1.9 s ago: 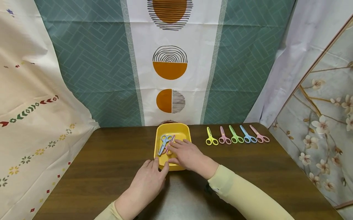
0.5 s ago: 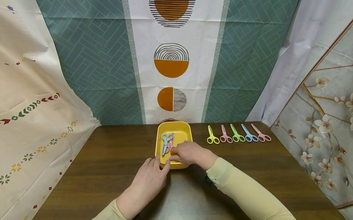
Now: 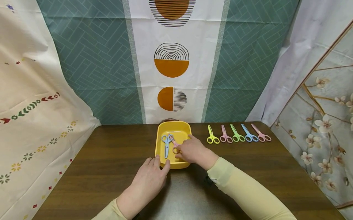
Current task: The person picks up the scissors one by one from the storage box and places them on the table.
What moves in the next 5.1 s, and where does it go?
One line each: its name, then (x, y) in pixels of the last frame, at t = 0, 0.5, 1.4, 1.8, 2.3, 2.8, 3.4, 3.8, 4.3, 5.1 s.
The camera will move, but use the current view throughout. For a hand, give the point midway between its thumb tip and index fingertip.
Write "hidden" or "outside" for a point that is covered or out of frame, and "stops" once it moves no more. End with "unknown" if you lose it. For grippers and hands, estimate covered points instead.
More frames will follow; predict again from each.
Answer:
pink scissors: (176, 144) (177, 142) (177, 142) (177, 141) (176, 141) (177, 140) (180, 136) (182, 134) (196, 137) (218, 152)
right hand: (175, 155) (175, 154) (177, 154) (176, 152) (175, 151) (175, 151) (179, 147) (180, 145) (194, 147) (217, 163)

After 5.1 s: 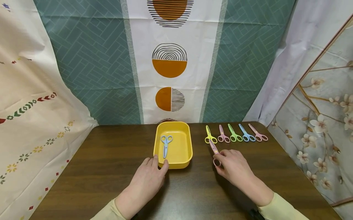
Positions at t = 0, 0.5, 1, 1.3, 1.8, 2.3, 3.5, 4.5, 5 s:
pink scissors: (216, 152) (221, 158) (222, 158) (222, 159) (224, 160) (227, 161) (260, 160) (279, 158) (280, 158)
right hand: (215, 163) (219, 170) (220, 171) (220, 171) (219, 175) (222, 176) (251, 176) (269, 171) (271, 170)

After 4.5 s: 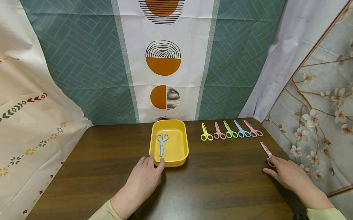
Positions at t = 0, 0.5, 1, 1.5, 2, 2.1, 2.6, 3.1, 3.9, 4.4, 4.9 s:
right hand: (264, 167) (266, 165) (266, 165) (266, 166) (255, 155) (249, 154) (223, 151) (203, 147) (174, 142) (165, 144) (162, 144)

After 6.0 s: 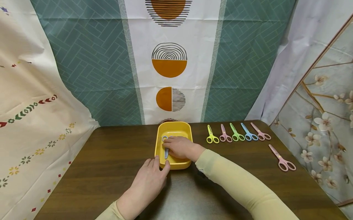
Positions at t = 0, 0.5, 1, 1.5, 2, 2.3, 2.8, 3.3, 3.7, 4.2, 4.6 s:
blue scissors: (167, 147) (168, 147) (169, 149) (169, 149) (170, 148) (170, 148) (175, 150) (174, 150) (173, 150) stops
right hand: (163, 149) (164, 151) (166, 151) (168, 149) (169, 148) (170, 149) (178, 152) (177, 152) (175, 152) stops

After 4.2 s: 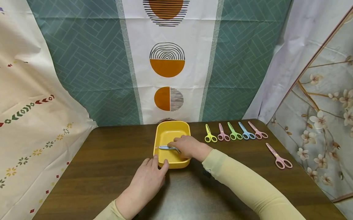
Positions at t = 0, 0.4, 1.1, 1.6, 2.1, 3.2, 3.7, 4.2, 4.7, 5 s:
blue scissors: (170, 148) (170, 147) (170, 141) (175, 137) (180, 137) (211, 152) (220, 156) (225, 161) stops
right hand: (172, 151) (172, 150) (173, 146) (179, 143) (184, 144) (213, 158) (223, 163) (228, 167) stops

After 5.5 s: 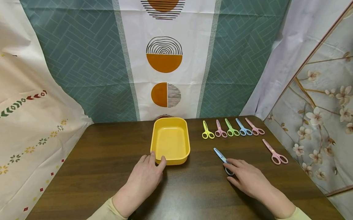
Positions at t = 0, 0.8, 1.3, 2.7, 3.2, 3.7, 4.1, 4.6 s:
blue scissors: (224, 159) (222, 162) (226, 160) (254, 153) (257, 151) stops
right hand: (224, 172) (219, 177) (223, 175) (250, 162) (254, 161) stops

